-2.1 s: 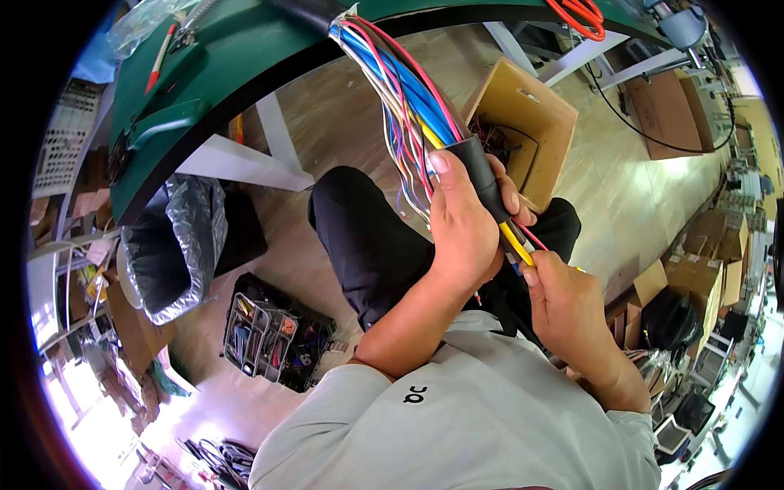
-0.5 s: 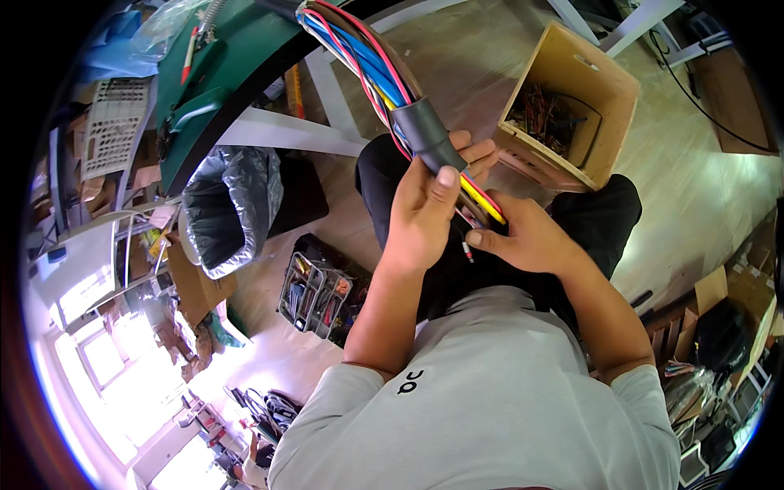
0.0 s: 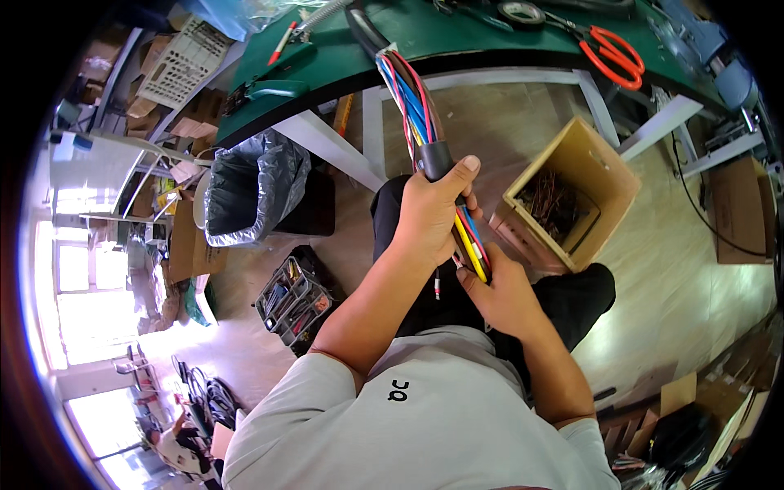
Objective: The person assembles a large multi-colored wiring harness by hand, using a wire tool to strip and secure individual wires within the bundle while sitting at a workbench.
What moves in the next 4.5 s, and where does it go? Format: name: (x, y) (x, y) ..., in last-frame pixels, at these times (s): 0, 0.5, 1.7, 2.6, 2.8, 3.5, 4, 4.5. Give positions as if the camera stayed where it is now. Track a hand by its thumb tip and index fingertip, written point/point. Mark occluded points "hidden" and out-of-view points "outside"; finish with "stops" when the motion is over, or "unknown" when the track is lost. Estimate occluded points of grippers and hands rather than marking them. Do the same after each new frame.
multi-colored wiring harness with black sleeve: (434, 159) (461, 169) (453, 145) (476, 158) (475, 159) (474, 161) (490, 162) (481, 146)
left hand: (473, 161)/(464, 178) (490, 167)/(487, 184) (473, 130)/(485, 157) (446, 115)/(477, 147) (444, 116)/(474, 146) (457, 114)/(480, 153) (464, 109)/(498, 161) (454, 104)/(492, 139)
right hand: (461, 274)/(472, 264) (475, 303)/(480, 295) (477, 296)/(498, 276) (547, 234)/(562, 233) (519, 280)/(529, 276) (485, 295)/(494, 295) (495, 304)/(499, 304) (497, 255)/(515, 240)

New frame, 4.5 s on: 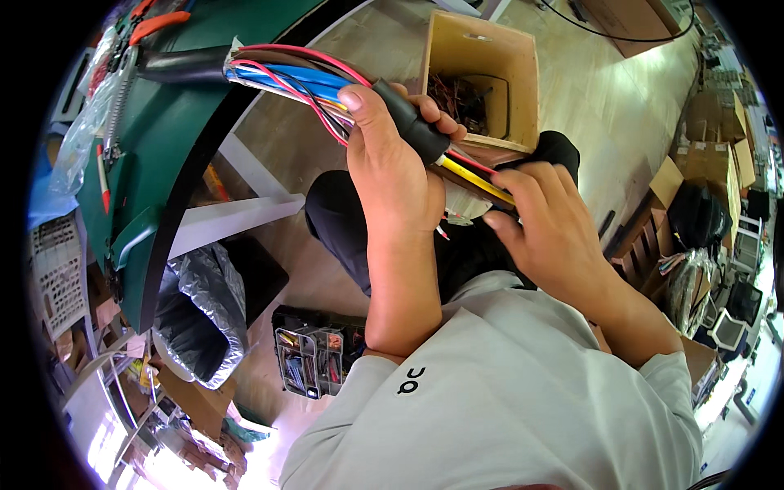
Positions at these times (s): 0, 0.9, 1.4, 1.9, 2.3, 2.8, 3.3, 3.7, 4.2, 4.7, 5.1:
multi-colored wiring harness with black sleeve: (402, 114) (399, 106) (404, 100) (409, 97) (407, 98) (401, 99) (382, 111) (375, 107) (354, 118) (368, 122) (344, 101)
left hand: (339, 88)/(406, 96) (349, 89)/(403, 92) (349, 85)/(418, 98) (356, 78)/(414, 91) (348, 86)/(422, 92) (349, 87)/(409, 89) (395, 120)/(429, 105) (399, 114)/(431, 110) (410, 91)/(400, 113) (386, 90)/(398, 115) (373, 63)/(381, 87)
right hand: (494, 214)/(506, 190) (435, 155)/(454, 148) (438, 157)/(456, 142) (433, 150)/(456, 134) (440, 152)/(449, 133) (436, 148)/(450, 132) (477, 179)/(476, 181) (494, 215)/(487, 180) (485, 228)/(497, 205) (507, 243)/(499, 236) (504, 252)/(504, 241)

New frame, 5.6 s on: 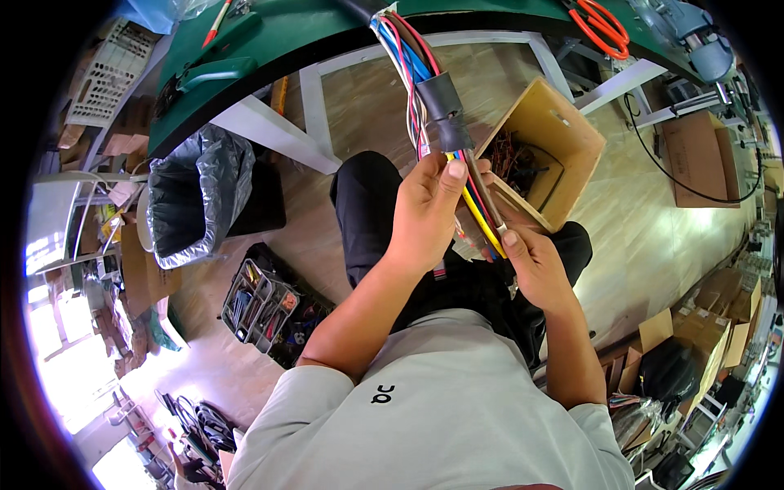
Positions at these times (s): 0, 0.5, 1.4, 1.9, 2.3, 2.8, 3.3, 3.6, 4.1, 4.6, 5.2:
left hand: (455, 158)/(469, 157) (456, 194)/(441, 205) (466, 164)/(461, 167) (466, 168)/(460, 179) (469, 167)/(462, 180) (461, 162)/(440, 148) (461, 158)/(432, 140) (462, 153)/(435, 134) (454, 160)/(459, 151) (445, 160)/(468, 148) (408, 97)/(480, 113)
right hand: (506, 232)/(489, 240) (491, 236)/(493, 223) (498, 251)/(496, 253) (500, 234)/(507, 227) (495, 233)/(485, 235) (476, 210)/(481, 210) (468, 204)/(481, 208) (468, 207)/(481, 208) (480, 198)/(465, 204) (485, 199)/(468, 217) (483, 201)/(496, 200)

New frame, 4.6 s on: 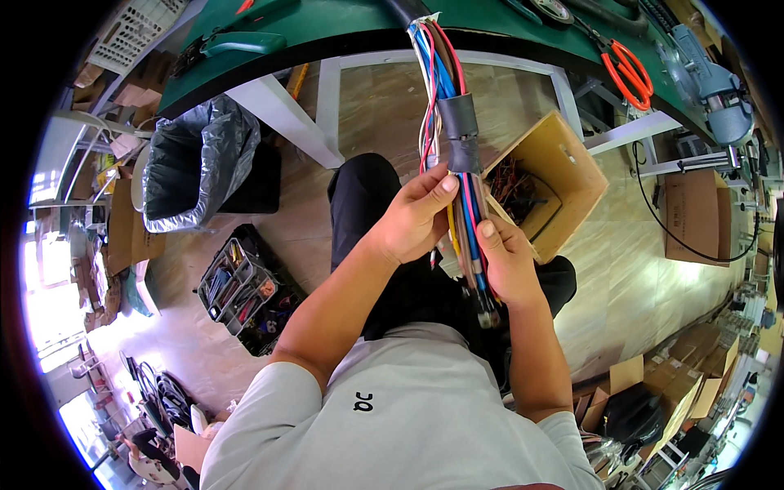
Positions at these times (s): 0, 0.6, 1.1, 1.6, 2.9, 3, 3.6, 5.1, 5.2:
multi-colored wiring harness with black sleeve: (459, 124) (463, 124) (465, 125) (465, 119) (475, 120) (478, 121) (468, 131) stops
left hand: (452, 177)/(476, 169) (427, 108)/(494, 137) (428, 103)/(487, 142) (413, 74)/(478, 121) (428, 68)/(488, 121) (429, 70)/(488, 121) (438, 108)/(487, 115) (462, 177)/(449, 167) (462, 176)/(449, 168)
right hand: (483, 222)/(463, 237) (481, 224)/(493, 225) (475, 214)/(472, 228) (484, 200)/(473, 228) (494, 205)/(490, 234) (495, 209)/(491, 238) (475, 222)/(491, 214) (475, 214)/(489, 218) (470, 215)/(485, 220)

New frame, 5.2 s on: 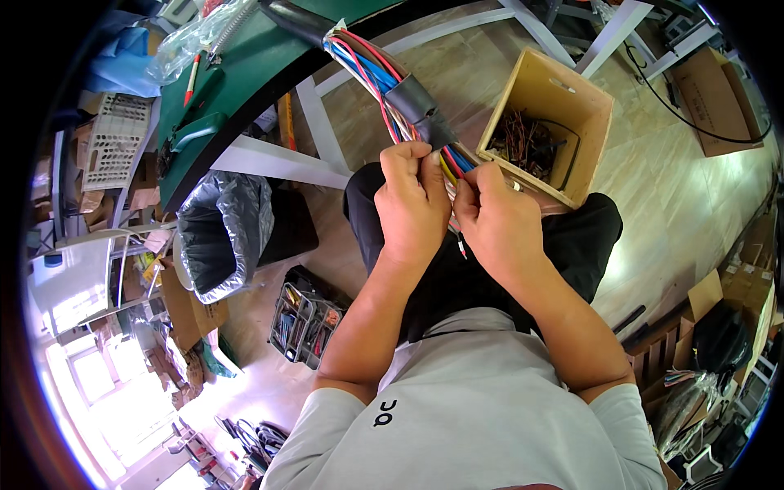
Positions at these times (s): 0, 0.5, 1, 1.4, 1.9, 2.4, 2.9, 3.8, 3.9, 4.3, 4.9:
multi-colored wiring harness with black sleeve: (415, 104) (417, 105) (423, 111) (430, 105) (424, 101) (422, 104) (419, 102) (416, 106) (418, 108) (424, 118) (421, 105)
left hand: (434, 153)/(418, 151) (441, 165)/(425, 167) (436, 163)/(438, 153) (427, 141)/(453, 118) (422, 135)/(454, 122) (420, 137)/(448, 117) (422, 138)/(447, 118) (449, 149)/(445, 132) stops
right hand: (460, 187)/(475, 186) (460, 193)/(477, 192) (473, 197)/(481, 192) (481, 189)/(495, 188) (467, 170)/(480, 173) (467, 196)/(485, 195) (462, 184)/(478, 189) (407, 66)/(413, 64) (400, 70)/(407, 69) (385, 79)/(395, 71) (427, 100)/(443, 81)

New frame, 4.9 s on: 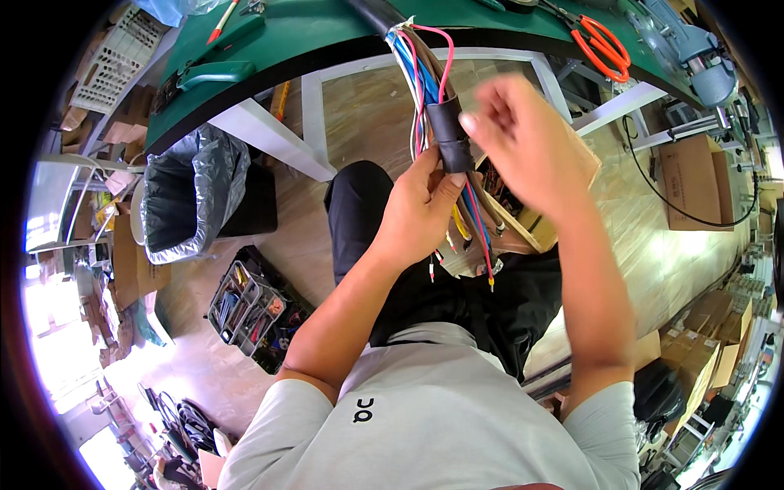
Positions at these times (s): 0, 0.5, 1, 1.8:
multi-colored wiring harness with black sleeve: (447, 126) (432, 124) (436, 122) (436, 113)
left hand: (464, 175)/(458, 152) (406, 131)/(451, 132) (417, 129)/(466, 138) (478, 118)/(469, 136)
right hand: (465, 127)/(482, 113) (459, 242)/(476, 261) (488, 259)/(495, 278) (454, 232)/(467, 234)

